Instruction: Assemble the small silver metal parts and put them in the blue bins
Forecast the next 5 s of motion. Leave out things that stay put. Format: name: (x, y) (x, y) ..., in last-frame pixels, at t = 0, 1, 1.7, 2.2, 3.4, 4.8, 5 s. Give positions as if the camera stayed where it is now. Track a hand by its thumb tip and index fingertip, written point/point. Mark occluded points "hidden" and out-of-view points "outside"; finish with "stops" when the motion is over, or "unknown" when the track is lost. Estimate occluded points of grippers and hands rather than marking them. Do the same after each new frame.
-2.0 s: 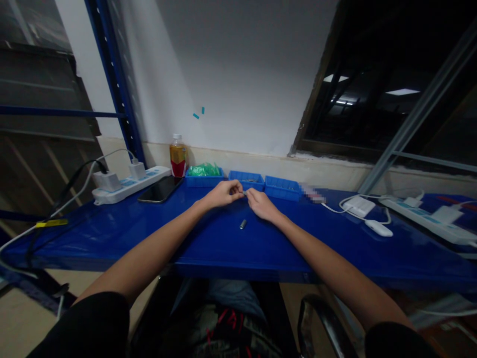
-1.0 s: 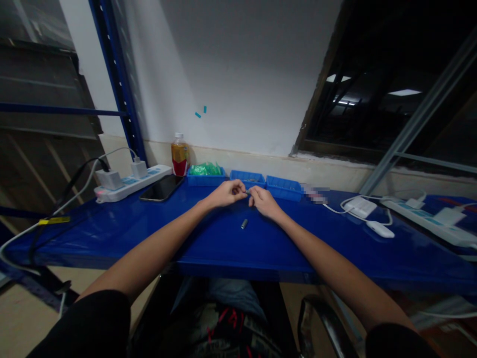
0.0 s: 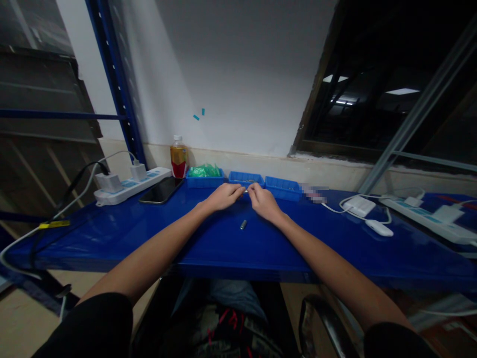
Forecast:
small silver metal sleeve: (246, 190) (245, 193) (266, 170) hidden hidden hidden hidden
small silver metal sleeve: (243, 225) (243, 225) (243, 225) (243, 225) (246, 202) (245, 195) (245, 194)
left hand: (246, 190)/(240, 199) (245, 192)/(239, 200) (248, 199)/(243, 202) (248, 207)/(243, 206) (245, 206)/(244, 203) (244, 193)/(240, 199) (244, 195)/(245, 193)
right hand: (248, 191)/(247, 192) (246, 195)/(248, 201) (265, 175)/(264, 172) (258, 188)/(265, 188) (245, 202)/(248, 200) (245, 200)/(246, 199) (247, 197)/(248, 200)

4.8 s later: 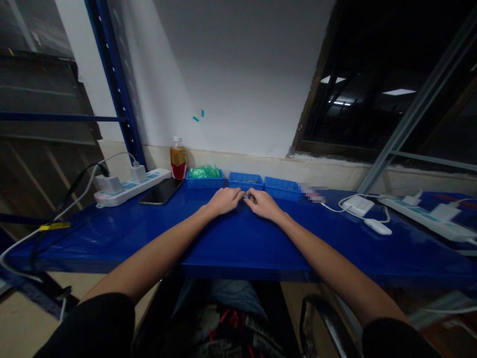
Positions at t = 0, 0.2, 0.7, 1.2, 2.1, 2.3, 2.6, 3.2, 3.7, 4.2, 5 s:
left hand: (243, 194)/(239, 199) (243, 195)/(245, 193) (244, 194)/(242, 196) (243, 200)/(242, 199) (244, 205)/(241, 204) (243, 204)/(242, 203) (247, 201)/(240, 206) (244, 202)/(244, 200) stops

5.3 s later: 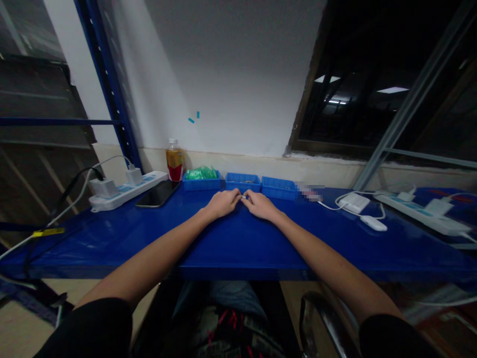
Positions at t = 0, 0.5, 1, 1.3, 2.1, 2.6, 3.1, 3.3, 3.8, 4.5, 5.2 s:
small silver metal sleeve: (243, 197) (244, 195) (333, 155) (279, 156) hidden hidden hidden hidden hidden hidden hidden
blue plastic bin: (279, 188) (279, 188) (279, 188) (279, 188) (280, 186) (282, 190) (288, 190) (286, 189) (286, 187) (286, 188) (285, 180)
left hand: (241, 197)/(239, 198) (243, 195)/(239, 201) (244, 196)/(240, 204) (245, 198)/(240, 206) (244, 205)/(240, 206) stops
right hand: (242, 200)/(243, 200) (245, 200)/(246, 198) (315, 157)/(318, 139) (276, 162)/(278, 159) (265, 188)/(271, 187) (289, 185)/(291, 192) (301, 187)/(298, 184) (297, 182)/(296, 178) (294, 181)/(293, 177) (293, 182)/(301, 176) (297, 186)/(296, 174)

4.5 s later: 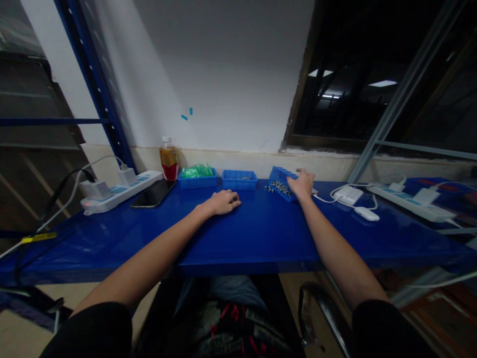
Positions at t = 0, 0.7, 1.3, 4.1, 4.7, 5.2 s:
blue plastic bin: (282, 183) (281, 176) (271, 172) (276, 176) stops
blue plastic bin: (239, 180) (239, 180) (239, 180) hidden (237, 165) (237, 175)
right hand: (289, 177)/(297, 171) (293, 181)/(292, 169) (286, 176)/(285, 165) (245, 208)/(248, 195) (245, 208)/(246, 199) (249, 188)/(252, 186)

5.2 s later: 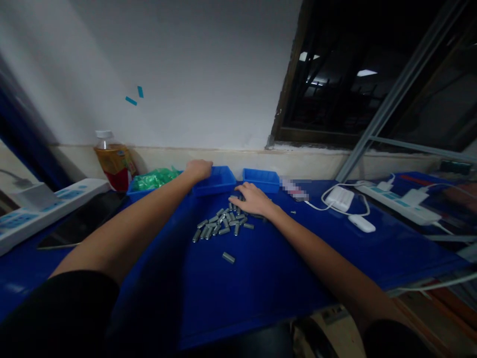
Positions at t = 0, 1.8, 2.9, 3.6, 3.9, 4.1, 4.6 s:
blue plastic bin: (215, 180) (225, 185) stops
blue plastic bin: (153, 189) (151, 191) (120, 202) (142, 210) (149, 174) (154, 180) (162, 188)
bunch of green plastic bags: (156, 179) (153, 181) (147, 187) (166, 244) (176, 231) (174, 235) (177, 253)
right hand: (229, 201)/(234, 195) (165, 202)/(164, 190) (143, 234)/(147, 220) (163, 230)/(170, 206) (156, 253)/(158, 227) (153, 257)/(157, 235) (234, 188)/(241, 179)

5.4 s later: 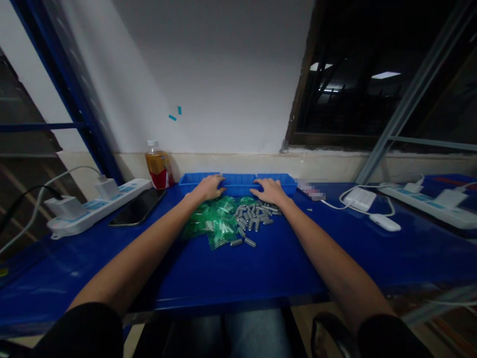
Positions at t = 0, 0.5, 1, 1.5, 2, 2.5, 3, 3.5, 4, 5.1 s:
blue plastic bin: (198, 183) (182, 194) stops
small green plastic bag: hidden hidden (228, 189) (231, 184) (239, 192) (223, 183) (201, 184) hidden hidden hidden
small green plastic bag: hidden hidden hidden hidden hidden hidden (215, 212) (228, 181) (207, 191) hidden
small green plastic bag: hidden hidden hidden hidden hidden hidden hidden hidden (213, 225) (201, 199)
left hand: (225, 189)/(226, 179) (229, 192)/(225, 186) (227, 189)/(229, 188) (225, 178)/(229, 191) (236, 200)/(240, 200) (216, 179)/(217, 185) (208, 182)/(203, 176) (224, 179)/(225, 184) (213, 191)/(213, 189) (195, 203)/(193, 197)
right hand: (251, 190)/(254, 183) (253, 196)/(254, 186) (231, 180)/(229, 194) (240, 190)/(231, 187) (242, 180)/(236, 189) (237, 192)/(228, 182) (217, 217)/(213, 207) (235, 192)/(230, 193) (210, 232)/(210, 223) (213, 186)/(212, 185)

